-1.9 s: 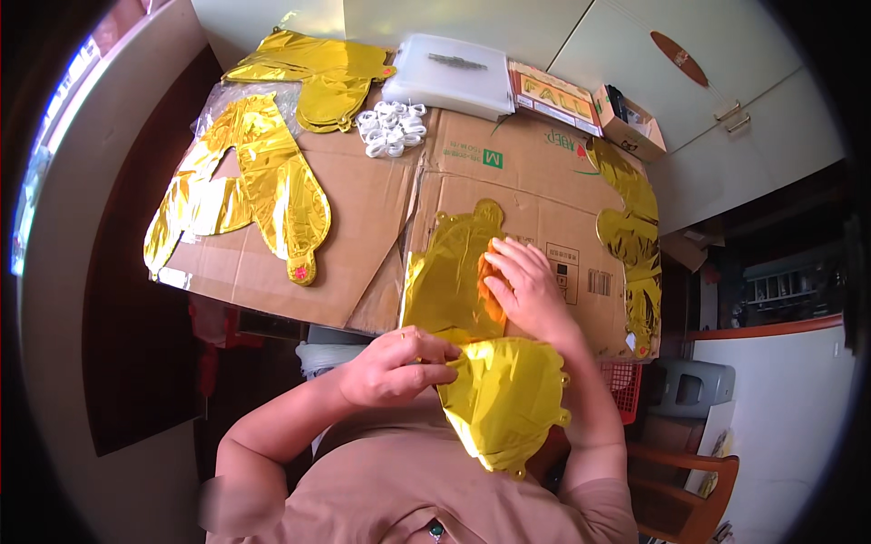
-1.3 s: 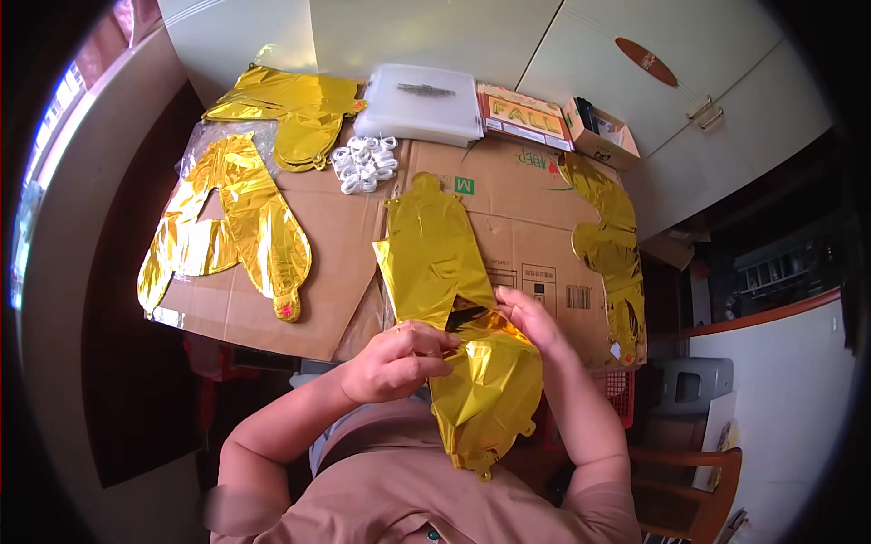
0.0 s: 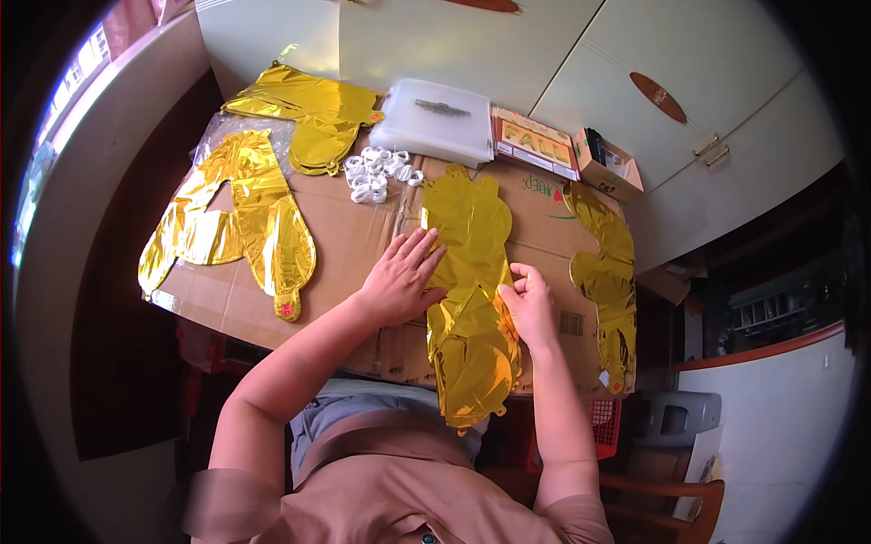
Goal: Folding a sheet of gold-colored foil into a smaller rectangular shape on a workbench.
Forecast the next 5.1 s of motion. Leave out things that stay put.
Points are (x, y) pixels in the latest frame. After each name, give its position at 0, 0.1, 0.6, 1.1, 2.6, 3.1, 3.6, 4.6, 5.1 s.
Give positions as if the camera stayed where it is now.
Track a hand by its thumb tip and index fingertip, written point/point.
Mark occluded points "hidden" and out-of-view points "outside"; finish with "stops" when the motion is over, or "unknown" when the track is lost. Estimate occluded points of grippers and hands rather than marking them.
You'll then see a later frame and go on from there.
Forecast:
left hand: (441, 293)/(441, 245) (444, 293)/(440, 241) (443, 287)/(435, 243) (441, 284)/(434, 242) (426, 283)/(429, 243) (432, 302)/(435, 273) (436, 303)/(439, 272) (454, 293)/(463, 275) (455, 295)/(463, 275)
right hand: (502, 286)/(513, 267) (504, 290)/(516, 269) (506, 292)/(518, 274) (507, 296)/(515, 277) (479, 210)/(468, 207) (521, 306)/(531, 294) (507, 307)/(517, 276) unknown

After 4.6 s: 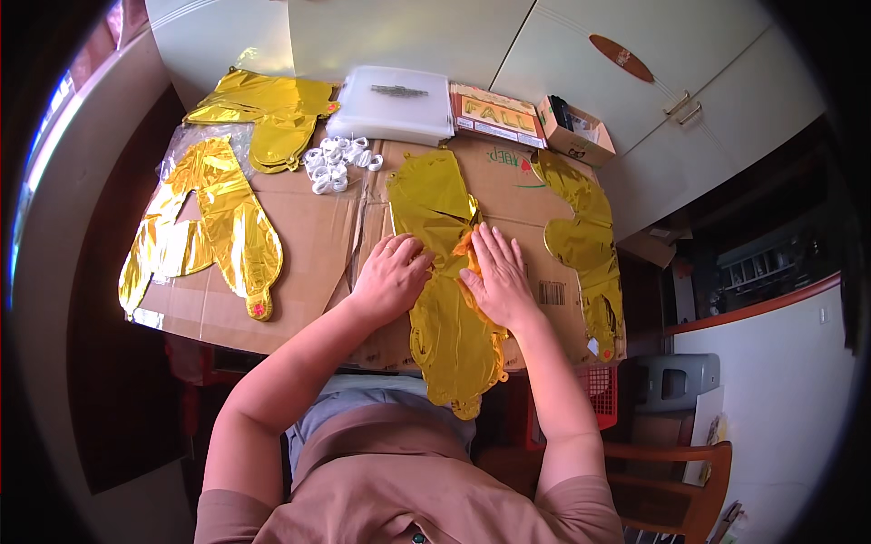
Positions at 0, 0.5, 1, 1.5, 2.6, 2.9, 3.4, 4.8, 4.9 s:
gold foil letter K balloon: (446, 279) (447, 277) (445, 277) (451, 273) (455, 266) (452, 265) (454, 266) (470, 268) (466, 268)
left hand: (425, 273)/(432, 254) (427, 275)/(432, 254) (424, 274)/(431, 252) (427, 275)/(432, 253) (428, 274)/(433, 250) (425, 275)/(431, 252) (425, 273)/(430, 252) (415, 261)/(422, 241) (402, 261)/(409, 239)

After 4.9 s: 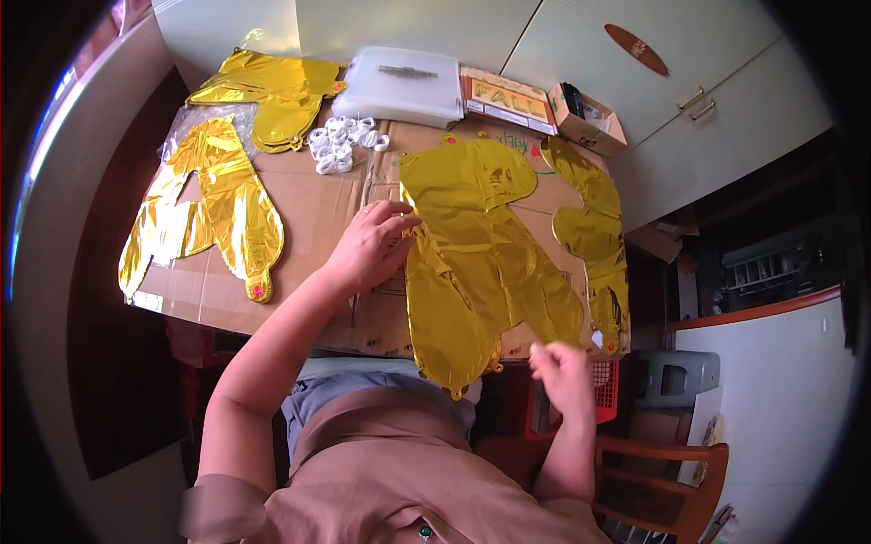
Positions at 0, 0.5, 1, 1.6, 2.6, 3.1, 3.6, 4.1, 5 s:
left hand: (407, 243)/(416, 221) (407, 309)/(412, 277) (410, 240)/(412, 207) (414, 241)/(419, 211) (458, 218)/(464, 200) (460, 219)/(466, 200) (460, 218)/(472, 201) (460, 219)/(470, 204) (455, 218)/(463, 192)
right hand: (535, 349)/(535, 359) (471, 372)/(460, 375) (468, 363)/(458, 368) (507, 353)/(507, 364) (519, 187)/(544, 181) (524, 184)/(538, 184) (526, 170)/(536, 160) (457, 172)/(463, 140) (488, 194)/(483, 170)

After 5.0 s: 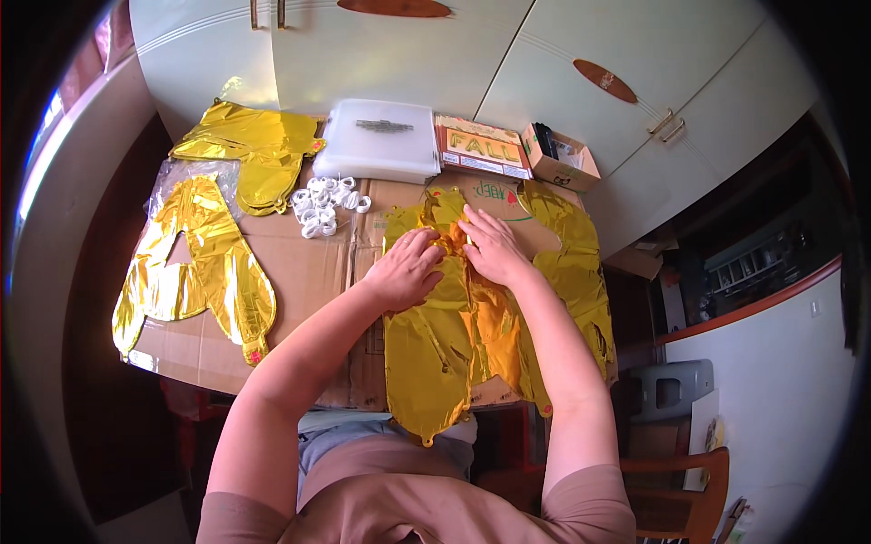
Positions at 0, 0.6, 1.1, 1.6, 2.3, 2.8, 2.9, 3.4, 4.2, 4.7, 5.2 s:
gold foil letter K balloon: (449, 305) (447, 307) (447, 306) (442, 311) (441, 310) (439, 311) (439, 311) stops
left hand: (437, 274)/(443, 247) (437, 274)/(444, 250) (438, 272)/(445, 247) (437, 272)/(447, 248) (458, 268)/(471, 248) (457, 273)/(471, 257) (457, 273)/(470, 257) (459, 270)/(471, 251) (454, 265)/(463, 252) (455, 261)/(464, 249) (460, 263)/(470, 251)
right hand: (467, 245)/(460, 221) (501, 261)/(510, 242) (538, 365)/(556, 362) (471, 359)/(483, 359) (477, 355)/(488, 356) (470, 357)/(483, 358) (459, 361)/(473, 361) (405, 384)/(429, 375) (465, 316)/(474, 282) (471, 297)/(481, 266) (467, 296)/(474, 266)

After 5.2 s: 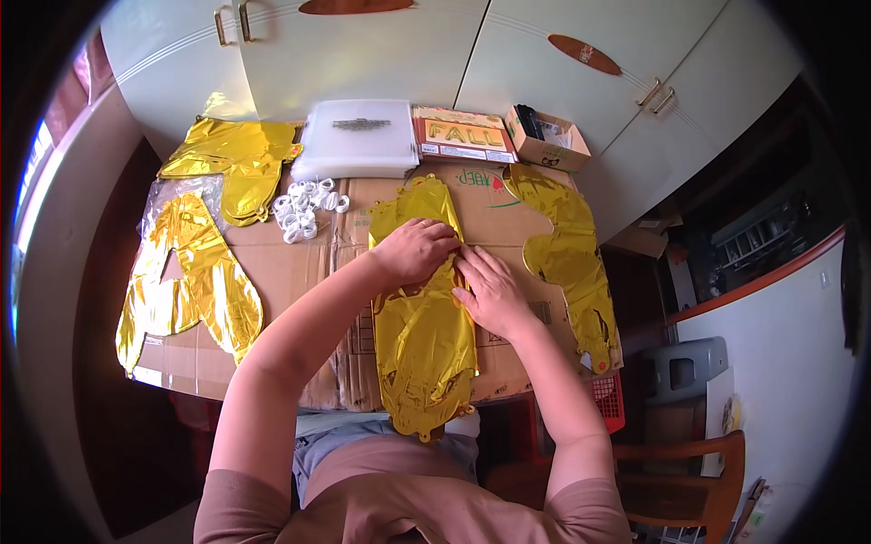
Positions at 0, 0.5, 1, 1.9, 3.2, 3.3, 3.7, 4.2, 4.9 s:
left hand: (447, 255)/(457, 242) (448, 253)/(458, 240) (456, 240)/(459, 216) (411, 250)/(422, 225) (442, 264)/(454, 243) (443, 264)/(454, 245) (444, 265)/(456, 246) stops

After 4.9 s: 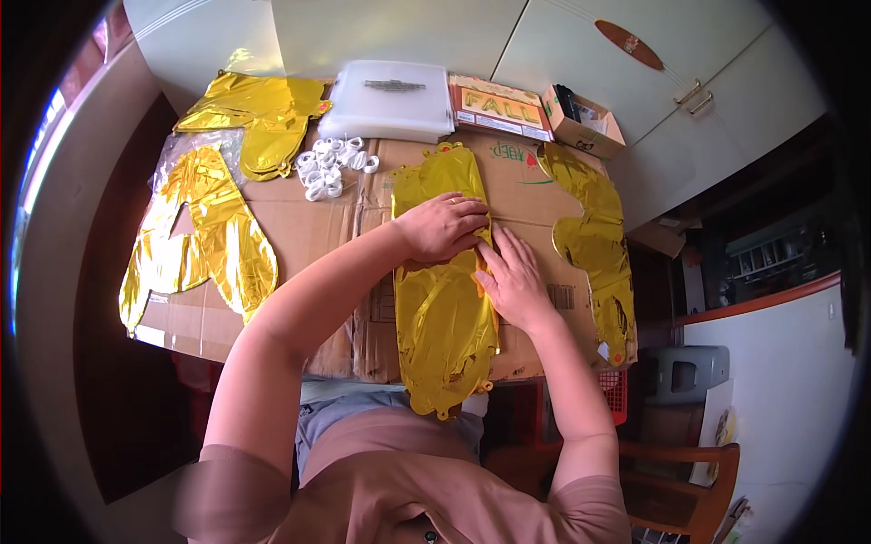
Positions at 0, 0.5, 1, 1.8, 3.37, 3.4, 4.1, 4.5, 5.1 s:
right hand: (478, 272)/(482, 239) (481, 283)/(486, 248) (485, 276)/(490, 243) (486, 285)/(492, 251) (478, 278)/(485, 250) (479, 278)/(485, 250) (478, 271)/(486, 243) (493, 357)/(497, 324) (505, 234)/(496, 219)

